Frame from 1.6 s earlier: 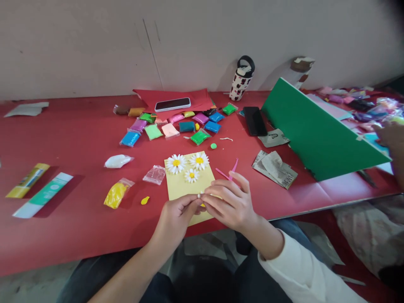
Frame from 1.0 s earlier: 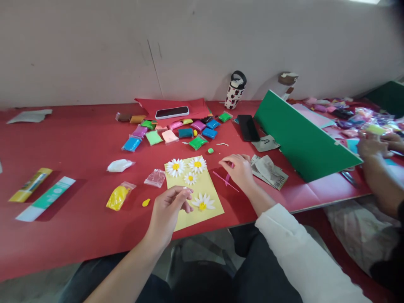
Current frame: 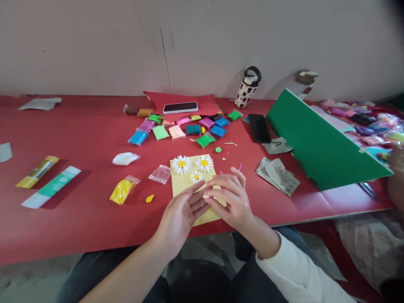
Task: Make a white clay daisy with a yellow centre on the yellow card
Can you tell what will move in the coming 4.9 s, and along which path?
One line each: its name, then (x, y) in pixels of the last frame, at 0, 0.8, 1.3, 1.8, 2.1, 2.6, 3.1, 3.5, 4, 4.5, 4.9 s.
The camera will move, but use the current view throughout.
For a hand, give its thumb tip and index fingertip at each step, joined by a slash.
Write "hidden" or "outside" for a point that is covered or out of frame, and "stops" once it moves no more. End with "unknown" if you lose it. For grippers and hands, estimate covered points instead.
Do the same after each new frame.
white clay petal: (206, 196) hidden hidden hidden hidden (195, 208) (206, 201) (206, 200) (204, 201) (202, 203) (204, 199)
left hand: (194, 187)/(204, 183) (161, 179)/(193, 169) (159, 180)/(194, 170) (162, 180)/(195, 171) (163, 181)/(195, 172) (176, 179)/(195, 170) (202, 201)/(205, 199) (204, 203)/(205, 194) (201, 202)/(205, 199) (206, 202)/(210, 203) (209, 207)/(208, 191)
right hand: (205, 197)/(203, 198) (189, 241)/(179, 222) (186, 244)/(177, 223) (183, 246)/(175, 224) (180, 250)/(173, 227) (200, 206)/(187, 208) (208, 202)/(202, 196) (210, 200)/(207, 201) (209, 201)/(207, 201) (208, 200)/(205, 197) (211, 198)/(206, 199)

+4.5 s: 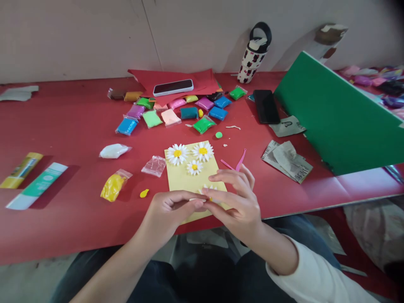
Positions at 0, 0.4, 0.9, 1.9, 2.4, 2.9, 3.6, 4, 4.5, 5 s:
white clay petal: (198, 200) (200, 196) (211, 218) hidden hidden hidden hidden hidden hidden hidden
small piece of white clay: (225, 145) (225, 145) (225, 145) (225, 145) (230, 143) (223, 154) (205, 179) (189, 202) (194, 203) hidden
small clear plastic bag with clay residue: (154, 166) (154, 166) (154, 166) (154, 166) (154, 166) (154, 166) (173, 184) (194, 212) (198, 209) (196, 203)
left hand: (203, 199)/(207, 200) (207, 205)/(205, 185) (192, 189)/(194, 182) unknown
right hand: (205, 197)/(200, 194) (208, 194)/(203, 196) (212, 188)/(208, 184) (250, 150)/(241, 146) (232, 143)/(232, 143) (225, 151)/(225, 152) (199, 184)/(195, 180) (191, 201)/(193, 205) (197, 203)/(197, 199) (201, 200)/(202, 206)

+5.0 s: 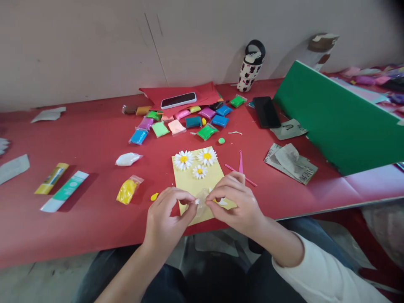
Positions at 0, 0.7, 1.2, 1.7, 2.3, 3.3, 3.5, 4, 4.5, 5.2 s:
small piece of white clay: hidden hidden (201, 199) (202, 201) (206, 202) (223, 184) (231, 173) (227, 176) (219, 184) (208, 196)
small clear plastic bag with clay residue: (202, 202) (203, 199) (204, 195) (204, 206) (214, 210) (181, 177) (146, 158) (145, 148) (148, 152) (148, 152)
left hand: (193, 199)/(192, 203) (207, 203)/(202, 193) (199, 196)/(198, 196) (197, 195)/(202, 202) (200, 197)/(203, 206) (175, 181)/(176, 182) (148, 167)/(151, 163) (142, 163)/(143, 150) (196, 200)/(208, 193) (203, 195)/(208, 193)
right hand: (206, 199)/(207, 204) (208, 195)/(203, 200) (206, 195)/(201, 197) (209, 196)/(205, 201) (212, 193)/(209, 201) (222, 181)/(218, 186) (229, 172)/(226, 177) (223, 174)/(221, 178) (201, 195)/(200, 202) (209, 193)/(199, 186)

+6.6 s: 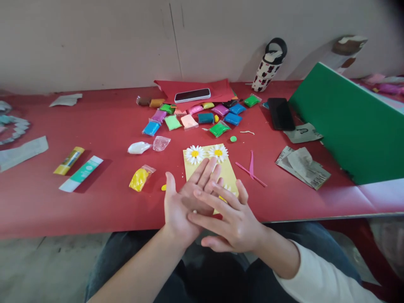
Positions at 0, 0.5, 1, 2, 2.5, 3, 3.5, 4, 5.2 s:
small piece of white clay: hidden (196, 217) (198, 203) (194, 206) (224, 188) (218, 188) (222, 191) hidden (221, 192)
left hand: (172, 170)/(206, 159) (177, 173)/(208, 162) (172, 170)/(205, 158) (175, 171)/(200, 158) (219, 195)/(225, 183) (212, 189)/(217, 188) (217, 194)/(222, 185) (221, 190)/(222, 194) (221, 196)/(221, 183)
right hand: (204, 236)/(194, 210) (205, 239)/(194, 213) (200, 231)/(194, 207) (199, 205)/(191, 204) (228, 184)/(219, 188) (228, 187)/(220, 180) (227, 189)/(225, 192) (224, 189)/(222, 188) (229, 188)/(226, 193)

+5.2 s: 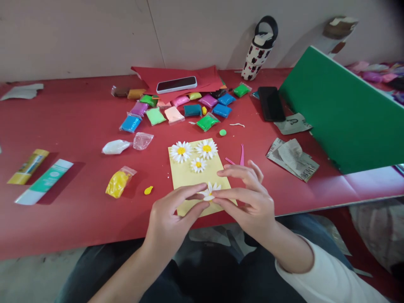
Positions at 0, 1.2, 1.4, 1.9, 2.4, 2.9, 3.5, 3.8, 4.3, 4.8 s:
left hand: (208, 202)/(208, 186) (203, 200)/(205, 199) (201, 200)/(203, 198) (206, 201)/(207, 200) (205, 201)/(206, 199) (200, 199)/(203, 197) stops
right hand: (216, 193)/(214, 198) (215, 197)/(214, 200) (214, 197)/(215, 200) (213, 200)/(213, 200) (212, 198)/(211, 200) (208, 196)/(207, 198) stops

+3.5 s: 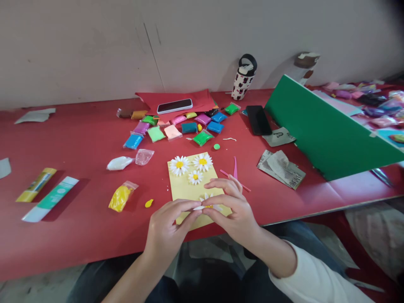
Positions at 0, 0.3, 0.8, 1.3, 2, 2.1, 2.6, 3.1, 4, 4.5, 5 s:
left hand: (198, 208)/(200, 207) (198, 207)/(200, 207) (198, 208)/(200, 207) (198, 208)/(199, 206) (198, 208)/(200, 207) (199, 208)/(200, 207) (196, 208)/(198, 206) (196, 209)/(199, 208) (201, 206)/(203, 207) (201, 208)/(204, 211) (207, 212)/(207, 206)

